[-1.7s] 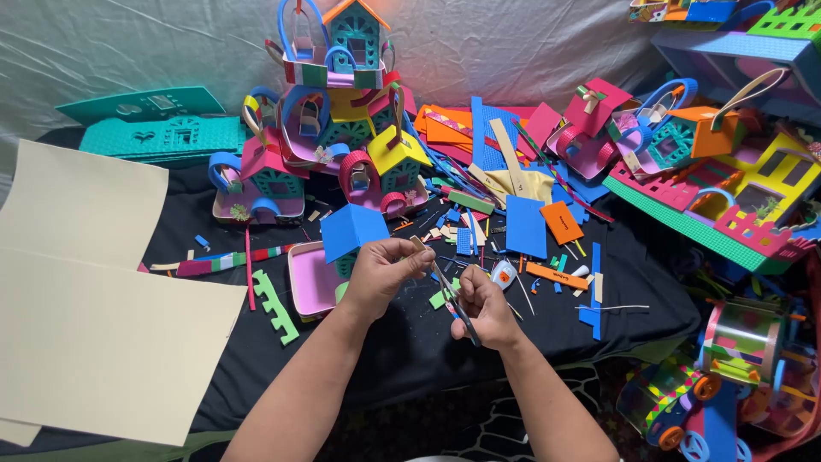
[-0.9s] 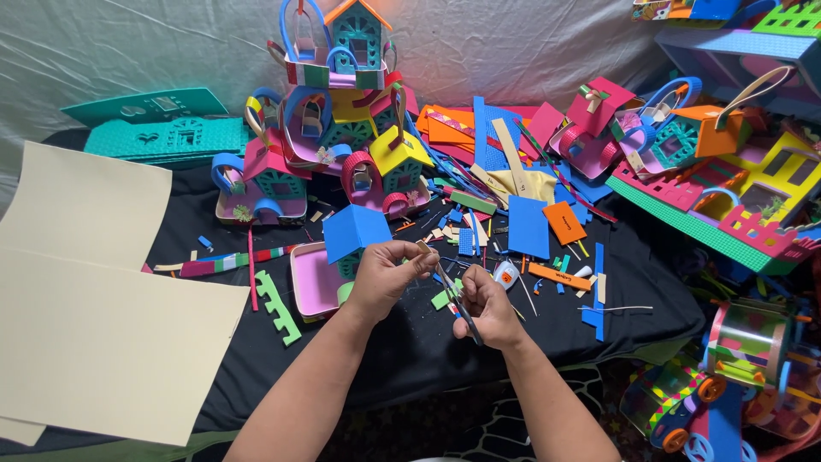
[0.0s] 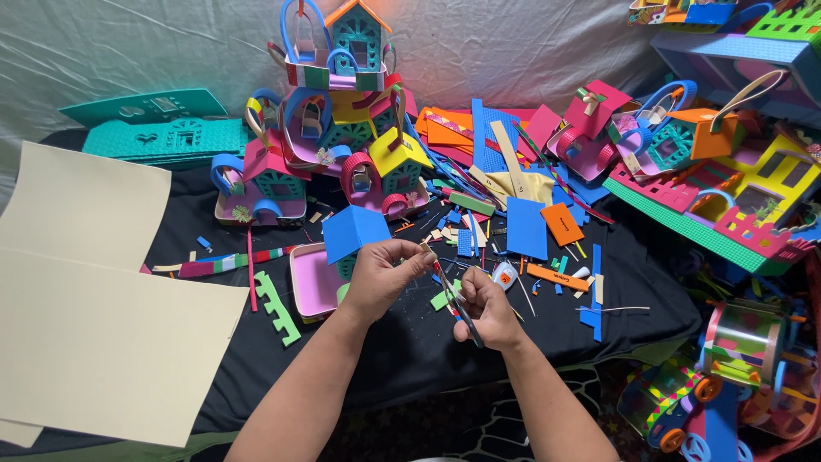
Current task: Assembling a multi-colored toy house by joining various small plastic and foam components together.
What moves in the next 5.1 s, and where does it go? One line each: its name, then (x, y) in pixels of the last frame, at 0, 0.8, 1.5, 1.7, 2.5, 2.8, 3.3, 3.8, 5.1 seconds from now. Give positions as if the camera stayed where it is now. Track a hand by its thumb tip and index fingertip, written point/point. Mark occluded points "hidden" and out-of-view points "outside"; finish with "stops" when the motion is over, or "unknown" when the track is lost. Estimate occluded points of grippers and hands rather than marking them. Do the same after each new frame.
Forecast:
thin beige foam strip: (434, 263) (435, 264) (439, 265) (441, 266) (443, 267) (443, 268) (443, 269) (446, 275) (448, 279)
left hand: (438, 255)/(433, 254) (437, 254)/(436, 255) (435, 259)/(435, 261) (437, 261)/(438, 263) (440, 266)/(442, 270) (439, 266)/(442, 269) (438, 267)/(441, 267) (440, 273)/(442, 275) (440, 278)/(444, 277)

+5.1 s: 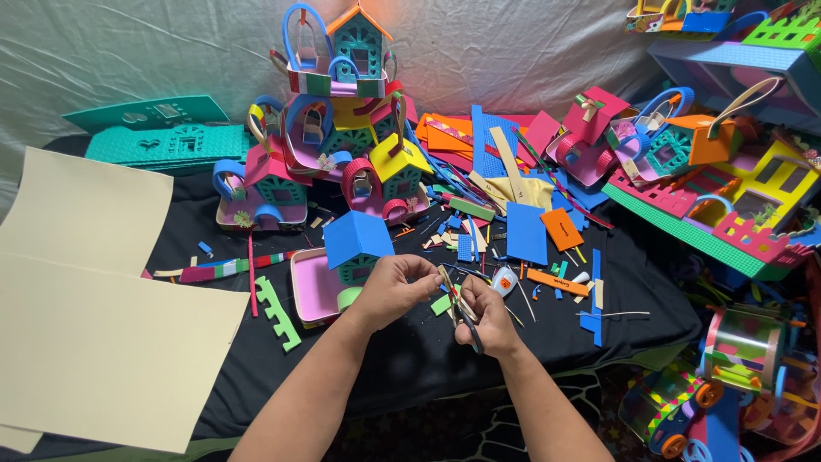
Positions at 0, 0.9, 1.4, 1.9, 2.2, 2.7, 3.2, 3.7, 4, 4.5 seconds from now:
metal scissors: (464, 316) (463, 314) (461, 313) (464, 316) (465, 315) (478, 262) (480, 221) (481, 239) stops
thin beige foam strip: (449, 284) (450, 284) (449, 284) (449, 286) (450, 285) (439, 269) (432, 243) (427, 214) (417, 219) (429, 246)
left hand: (441, 282)/(445, 282) (444, 284)/(446, 283) (439, 274)/(441, 274) (442, 281)/(444, 280) (441, 280)/(441, 280) (426, 262)/(428, 261) (398, 236)/(403, 236) (400, 211)/(398, 212) (387, 227)/(385, 228) (421, 251)/(421, 247)
right hand: (453, 338)/(469, 306) (449, 336)/(473, 307) (443, 333)/(473, 308) (450, 337)/(469, 306) (447, 335)/(470, 307) (456, 282)/(482, 255) (486, 229)/(487, 217) (481, 242)/(483, 235) (474, 209)/(474, 210) (437, 244)/(432, 254)

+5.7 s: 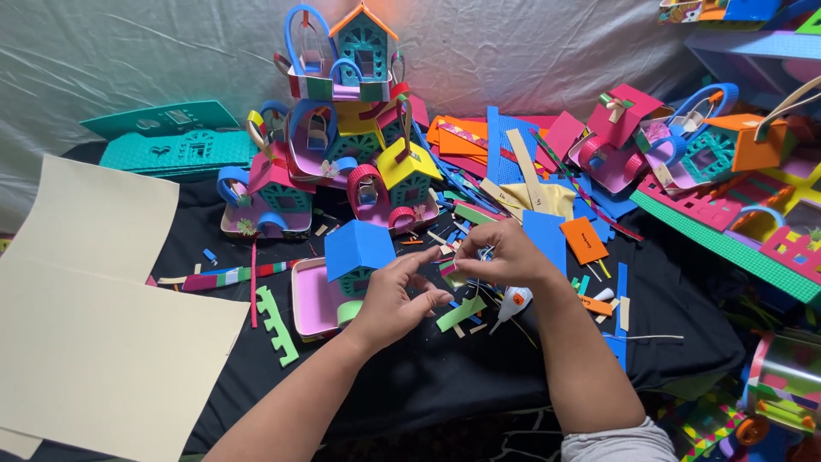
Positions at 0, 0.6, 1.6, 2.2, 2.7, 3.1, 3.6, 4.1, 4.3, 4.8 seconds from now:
thin beige foam strip: (448, 262) (452, 220) (482, 237) (491, 250) (499, 271) (504, 279) (495, 282) (501, 275) (495, 261) (478, 260)
small green foam seat piece: hidden (445, 270) (448, 275) (446, 271) (440, 268) (442, 270) (441, 270) (438, 267) (435, 261) (423, 255)
left hand: (449, 295)/(441, 246) (447, 282)/(436, 258) (449, 277)/(445, 265) (443, 275)/(438, 258) (438, 269)/(434, 254) (440, 271)/(436, 256) (439, 269)/(437, 252) (435, 269)/(436, 248) (443, 283)/(427, 239) (431, 268)/(426, 260)
right hand: (450, 266)/(458, 266) (461, 237)/(449, 234) (471, 235)/(468, 240) (450, 257)/(445, 258) (456, 258)/(449, 271) (455, 259)/(448, 269) (445, 272)/(444, 268) (445, 270)/(454, 268) (447, 264)/(459, 257) (433, 263)/(446, 236)

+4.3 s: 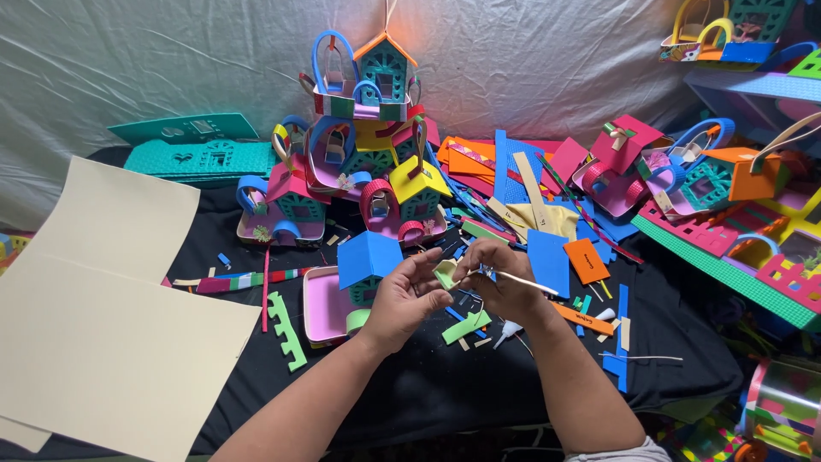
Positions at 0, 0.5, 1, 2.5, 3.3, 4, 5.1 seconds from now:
thin beige foam strip: (503, 276) (487, 275) (477, 280) (470, 294) (484, 304) (471, 276) (467, 273)
small green foam seat piece: (445, 273) (434, 267) (429, 262) (414, 265) (444, 296) (454, 305) (442, 290)
left hand: (452, 296)/(437, 253) (442, 280)/(437, 272) (430, 276)/(426, 269) (423, 274)/(419, 277) (453, 308)/(444, 310) (459, 322)/(450, 320) (451, 300)/(444, 304)
right hand: (457, 277)/(469, 271) (442, 276)/(456, 250) (437, 279)/(450, 234) (492, 261)/(470, 242) (482, 309)/(472, 295) (482, 257)/(472, 248) (446, 279)/(448, 260)

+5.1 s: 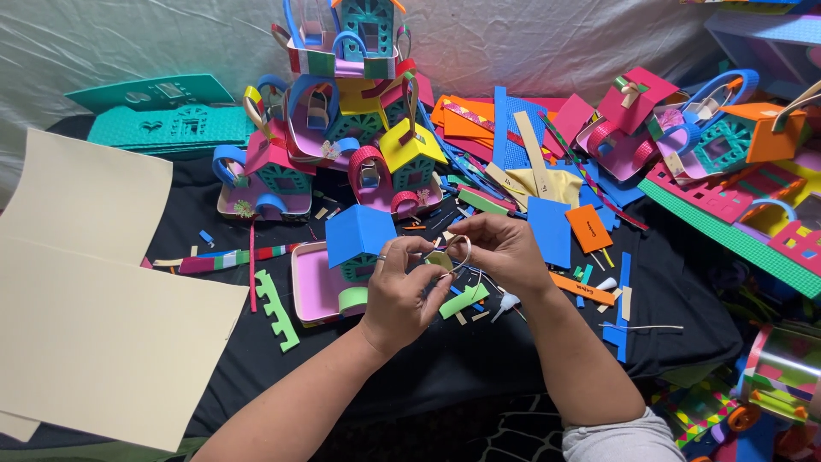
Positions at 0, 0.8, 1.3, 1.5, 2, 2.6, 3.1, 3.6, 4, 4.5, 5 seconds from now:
thin beige foam strip: (466, 244) (458, 246) (440, 236) (443, 235) (457, 241) (430, 235) (404, 245) (402, 239) (421, 265) (428, 308) (428, 308)
small green foam seat piece: (439, 262) (438, 260) (426, 258) (423, 256) (451, 265) (431, 269) (428, 274) stops
left hand: (449, 274)/(441, 277) (449, 270)/(443, 275) (440, 265)/(430, 272) (440, 263)/(428, 269) (458, 278)/(443, 272) (383, 244)/(375, 237) (313, 208)/(312, 211) (302, 208)/(301, 211) (286, 207)/(288, 213) (220, 188)/(233, 195) (244, 243)/(238, 239)
right hand: (443, 252)/(445, 230) (440, 249)/(439, 236) (460, 234)/(449, 225) (433, 269)/(431, 247) (448, 256)/(449, 253) (431, 258)/(428, 236) (433, 247)/(430, 237) (409, 254)/(413, 250) (438, 277)/(442, 277) (433, 270)/(430, 254) (434, 266)/(431, 257)

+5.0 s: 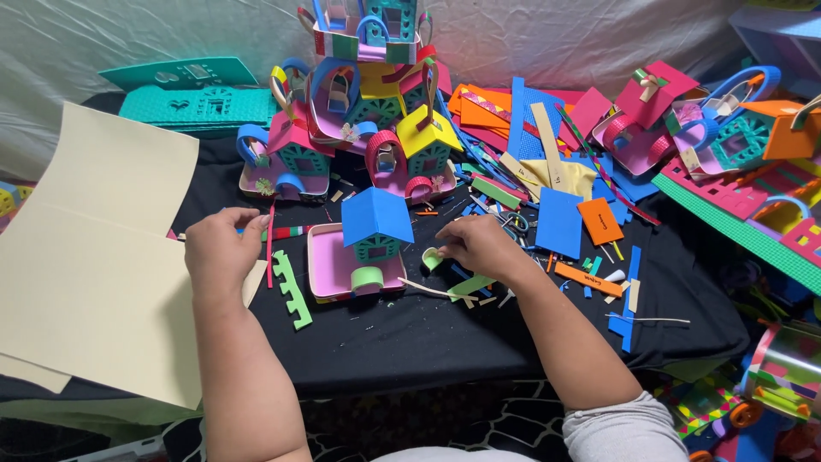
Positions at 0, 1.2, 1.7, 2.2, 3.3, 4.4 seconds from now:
green and pink foam strip: (495, 193) (555, 161) (539, 164) (515, 168) stops
notched blue foam strip: hidden (505, 154) (475, 124) (571, 112) (562, 129) (517, 121)
short pink foam strip: hidden (497, 188) (497, 188) (497, 188) (489, 200) (490, 204)
left hand: (261, 219)/(255, 215) (296, 216)/(293, 213) (291, 204)/(286, 206) (292, 203)/(286, 204) (284, 196)/(281, 201) (286, 196)/(284, 201)
right hand: (442, 250)/(440, 240) (563, 182)/(566, 177) (492, 156)/(494, 156) (568, 152)/(582, 142) (503, 197)/(500, 203) (513, 125)/(514, 120)

